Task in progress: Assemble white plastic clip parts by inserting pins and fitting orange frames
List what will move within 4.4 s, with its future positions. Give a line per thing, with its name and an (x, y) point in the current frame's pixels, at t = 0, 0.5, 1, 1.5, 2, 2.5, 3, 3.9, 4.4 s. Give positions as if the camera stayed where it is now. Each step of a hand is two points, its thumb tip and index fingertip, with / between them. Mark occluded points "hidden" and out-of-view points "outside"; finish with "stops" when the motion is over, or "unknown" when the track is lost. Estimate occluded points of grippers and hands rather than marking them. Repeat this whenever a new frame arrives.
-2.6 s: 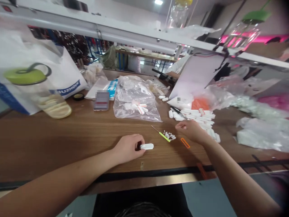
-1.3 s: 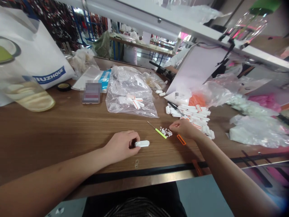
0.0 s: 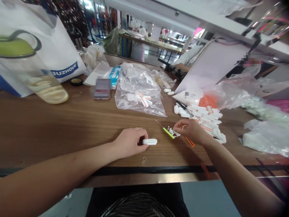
right hand: (174, 130)/(174, 132) (150, 139)/(151, 141) (150, 139)/(152, 142) (150, 139)/(152, 142) (152, 143)/(149, 144) (151, 144)/(148, 146) (153, 144)/(149, 144) (174, 126)/(173, 129) (177, 128)/(175, 130)

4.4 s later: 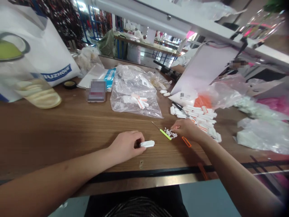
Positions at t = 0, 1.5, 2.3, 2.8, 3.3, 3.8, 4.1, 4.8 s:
right hand: (174, 129)/(173, 131) (175, 128)/(172, 129) (159, 135)/(160, 138) (149, 142)/(150, 144) (151, 147)/(147, 148) (176, 130)/(174, 131) (179, 132)/(178, 134) (181, 131)/(181, 133)

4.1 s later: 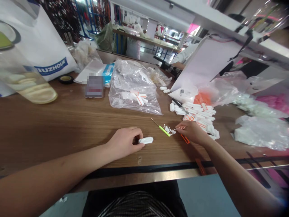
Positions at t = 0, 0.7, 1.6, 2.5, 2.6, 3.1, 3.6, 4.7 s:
right hand: (178, 129)/(176, 131) (179, 128)/(179, 130) (148, 138)/(149, 141) (158, 136)/(154, 137) (168, 127)/(165, 127) (177, 126)/(177, 128) (177, 127)/(176, 129) (149, 139)/(149, 142)

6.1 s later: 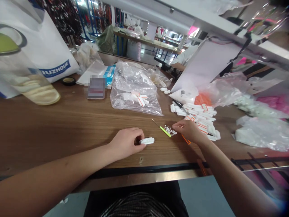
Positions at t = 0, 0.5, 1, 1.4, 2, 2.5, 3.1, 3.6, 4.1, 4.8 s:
right hand: (175, 127)/(174, 129) (172, 128)/(172, 130) (169, 128)/(170, 130) (152, 138)/(153, 141) (154, 140)/(150, 141) (161, 133)/(159, 135) (171, 126)/(172, 128) (173, 124)/(173, 126) (173, 125)/(173, 128) (155, 135)/(156, 139)

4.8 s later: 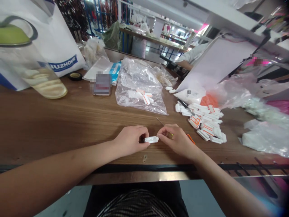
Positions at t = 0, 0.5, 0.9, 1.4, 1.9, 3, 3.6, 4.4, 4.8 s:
right hand: (160, 134)/(160, 138) (155, 136)/(156, 140) (158, 138)/(156, 140) (170, 132)/(167, 135) (185, 132)/(182, 134) (184, 132)/(183, 134) (158, 136)/(159, 139) (159, 139)/(156, 141) (160, 139)/(158, 143)

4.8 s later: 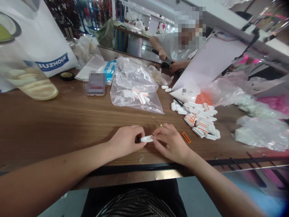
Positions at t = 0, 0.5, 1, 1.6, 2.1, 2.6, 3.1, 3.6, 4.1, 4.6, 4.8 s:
right hand: (156, 138)/(155, 142) (169, 125)/(169, 127) (174, 124)/(173, 126) (173, 125)/(172, 126) (171, 125)/(171, 127) (155, 135)/(155, 139) (155, 136)/(156, 140) (154, 136)/(156, 140) (157, 138)/(155, 140) (159, 132)/(160, 138) (170, 122)/(169, 125)

